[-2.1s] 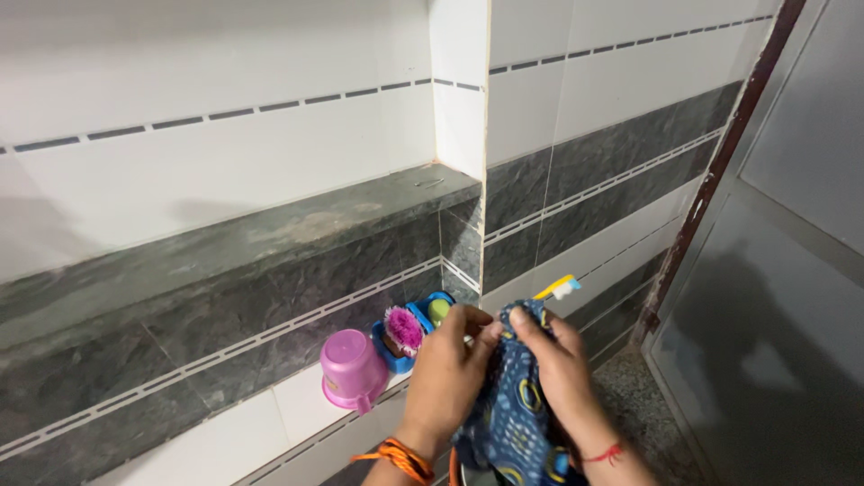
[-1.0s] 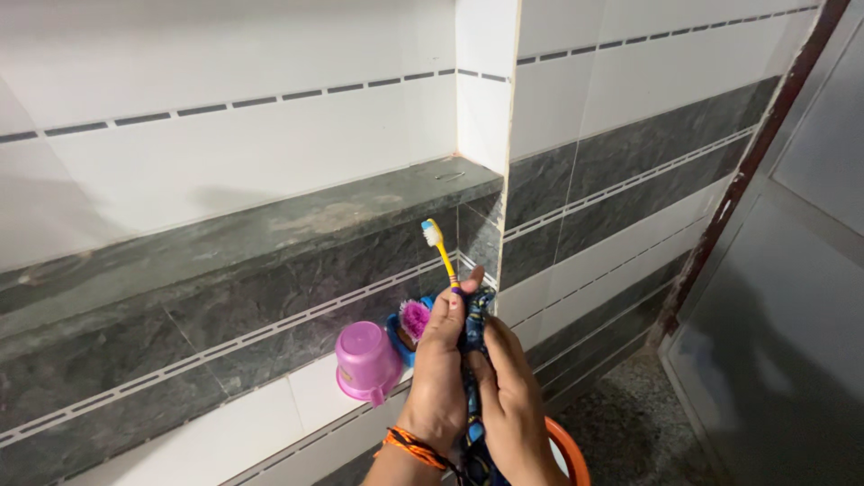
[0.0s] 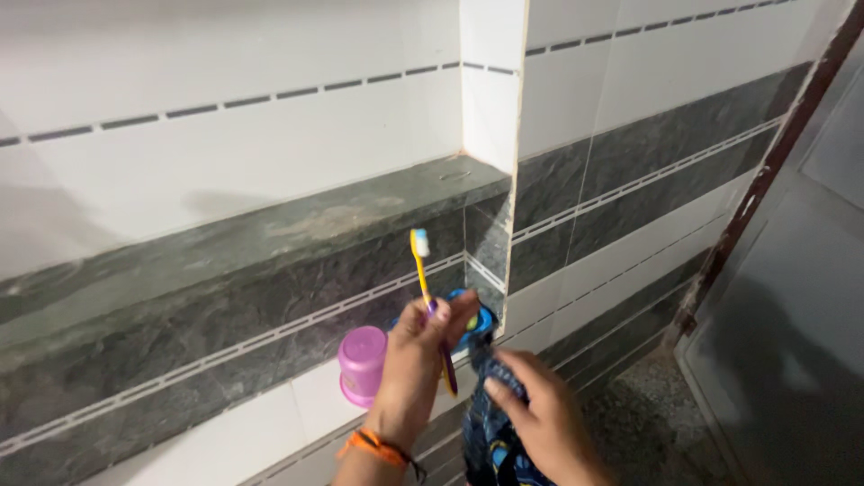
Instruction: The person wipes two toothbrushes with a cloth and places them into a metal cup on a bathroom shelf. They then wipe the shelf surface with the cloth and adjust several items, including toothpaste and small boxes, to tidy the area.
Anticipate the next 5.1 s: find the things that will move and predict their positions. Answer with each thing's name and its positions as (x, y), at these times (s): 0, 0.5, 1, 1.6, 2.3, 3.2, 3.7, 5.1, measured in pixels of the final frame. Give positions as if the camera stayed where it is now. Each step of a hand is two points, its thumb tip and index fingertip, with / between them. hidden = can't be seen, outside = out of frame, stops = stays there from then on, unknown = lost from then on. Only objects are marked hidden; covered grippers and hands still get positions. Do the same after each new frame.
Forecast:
yellow and purple toothbrush: (432, 309) (454, 301) (420, 315) (431, 289) (416, 301) (235, 312) (147, 340) (99, 374)
blue patterned cloth: (494, 425) (479, 423) (484, 421) (466, 433) (444, 422) (302, 402) (222, 400) (193, 463)
left hand: (443, 304)/(448, 304) (457, 307)/(468, 296) (413, 301)/(434, 291) (426, 292)/(449, 282) (412, 307)/(431, 311) (225, 312)/(250, 313) (141, 344)/(168, 349) (84, 344)/(100, 349)
right hand: (480, 389)/(482, 352) (481, 363)/(476, 369) (491, 367)/(483, 352) (464, 368)/(468, 350) (449, 368)/(456, 335) (294, 370)/(311, 345) (216, 397)/(229, 368) (203, 375)/(217, 336)

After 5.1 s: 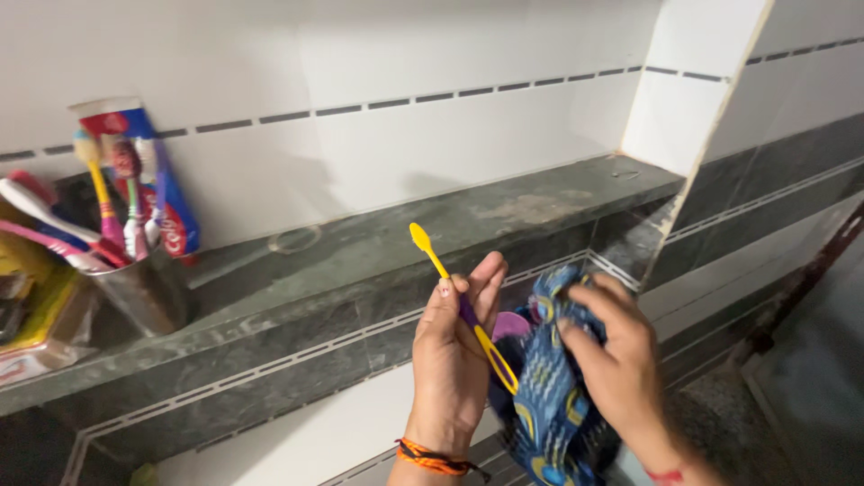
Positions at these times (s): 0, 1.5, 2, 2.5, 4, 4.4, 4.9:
yellow and purple toothbrush: (463, 306) (412, 332) (419, 335) (434, 350) (496, 334) (452, 358) (497, 315)
blue patterned cloth: (553, 385) outside outside outside (514, 464) outside (515, 481)
left hand: (444, 282)/(467, 286) (394, 304)/(421, 291) (403, 308)/(429, 295) (420, 315)/(444, 304) (492, 345)/(506, 335) (430, 306)/(456, 323) (516, 332)/(520, 315)
right hand: (552, 314)/(560, 284) (461, 431)/(457, 411) (464, 431)/(467, 413) (489, 451)/(492, 434) (492, 382)/(497, 368) (470, 436)/(466, 423) (504, 393)/(506, 367)

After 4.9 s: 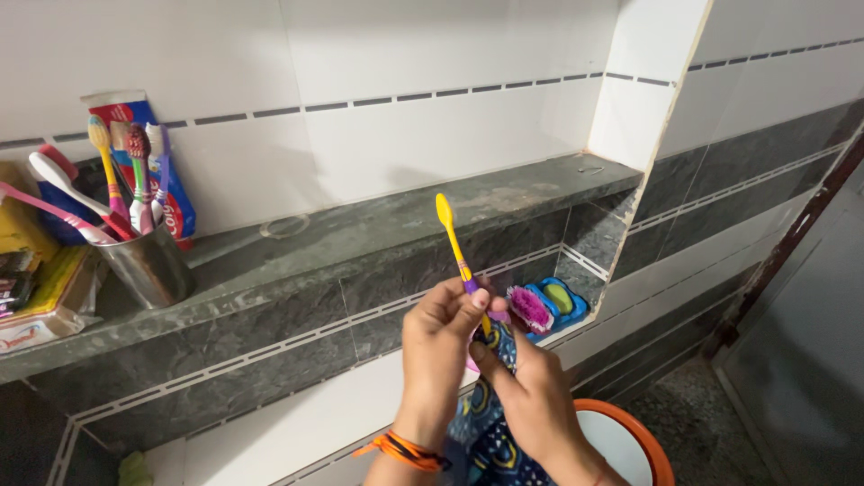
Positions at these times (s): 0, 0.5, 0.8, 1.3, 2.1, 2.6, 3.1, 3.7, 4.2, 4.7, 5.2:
yellow and purple toothbrush: (468, 279) (445, 284) (442, 280) (451, 267) (541, 270) (489, 141) (594, 123) (608, 153) (518, 158) (542, 140) (572, 138)
blue patterned cloth: (486, 418) (490, 445) (502, 429) (475, 375) (589, 245) (537, 208) (596, 195) (672, 224) (626, 187) (618, 170) (719, 238)
left hand: (484, 291)/(489, 280) (451, 280)/(462, 268) (449, 279)/(459, 273) (457, 282)/(467, 276) (565, 290)/(543, 269) (494, 160)/(482, 159) (579, 140)/(571, 144) (588, 168)/(588, 152) (495, 174)/(494, 155) (526, 161)/(516, 153) (571, 148)/(550, 157)
right hand: (475, 344)/(478, 326) (481, 381)/(475, 412) (530, 337)/(500, 351) (482, 341)/(473, 330) (615, 195)/(618, 195) (490, 205)/(490, 174) (596, 214)/(598, 180) (677, 226)/(678, 201) (616, 180)/(628, 150) (581, 171)/(575, 160) (671, 207)/(666, 214)

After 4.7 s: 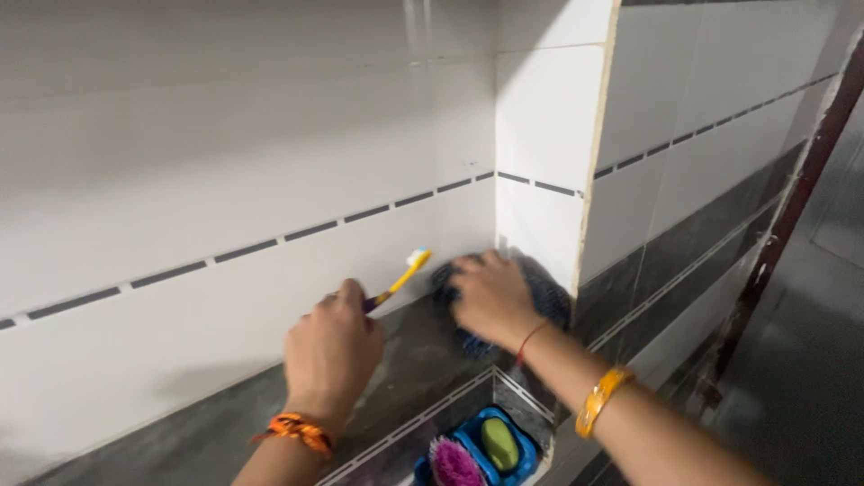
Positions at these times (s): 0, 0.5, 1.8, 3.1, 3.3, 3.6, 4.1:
yellow and purple toothbrush: (375, 301) (408, 304) hidden outside hidden hidden hidden
blue patterned cloth: (510, 300) (656, 414) hidden hidden hidden hidden hidden
left hand: (368, 320)/(353, 309) (419, 311)/(396, 319) unknown
right hand: (461, 307)/(454, 288) (583, 365)/(580, 369) unknown

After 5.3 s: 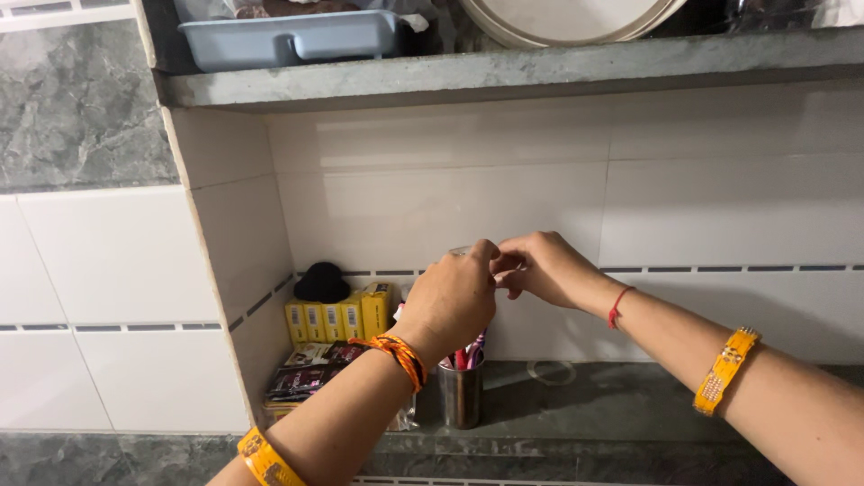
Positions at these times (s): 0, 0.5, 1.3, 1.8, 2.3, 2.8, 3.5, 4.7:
left hand: (482, 284)/(488, 257) (451, 261)/(456, 247) (439, 273)/(444, 267) (428, 267)/(437, 262) (372, 298)/(372, 279) (376, 303)/(373, 285) (373, 288)/(380, 273) (448, 256)/(451, 257)
right hand: (498, 275)/(494, 276) (509, 281)/(502, 261) (495, 280)/(478, 270) (498, 281)/(482, 259) (511, 306)/(505, 285) (524, 289)/(523, 269) (509, 280)/(493, 275) (489, 276)/(481, 286)

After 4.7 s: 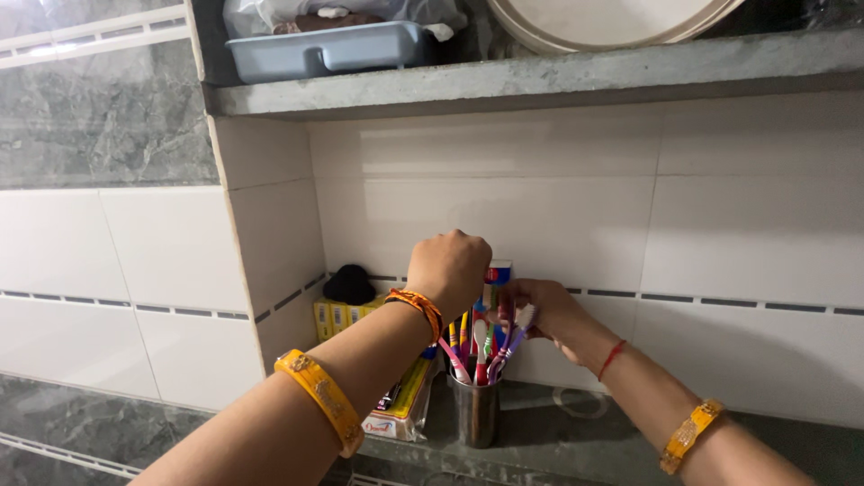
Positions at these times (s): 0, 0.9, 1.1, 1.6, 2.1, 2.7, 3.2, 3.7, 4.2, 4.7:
metal cup of toothbrushes: (475, 412) (475, 412) (475, 412) (494, 412) (545, 400) (546, 397) (545, 399) (540, 401) (546, 400) (538, 402)
left hand: (465, 274)/(469, 275) (416, 281)/(415, 243) (395, 379)/(384, 324) (481, 391)/(463, 349) (517, 387)/(516, 349) (520, 385)/(524, 349) (517, 382)/(525, 351) (515, 397)/(514, 366) (519, 398)/(519, 366) (512, 400)/(510, 367)
right hand: (510, 298)/(500, 308) (543, 340)/(538, 339) (530, 389)/(529, 366) (489, 421)/(498, 378) (532, 400)/(553, 372) (535, 396)/(563, 375) (531, 399)/(565, 378) (531, 410)/(551, 367) (537, 413)/(554, 373) (527, 412)/(543, 372)

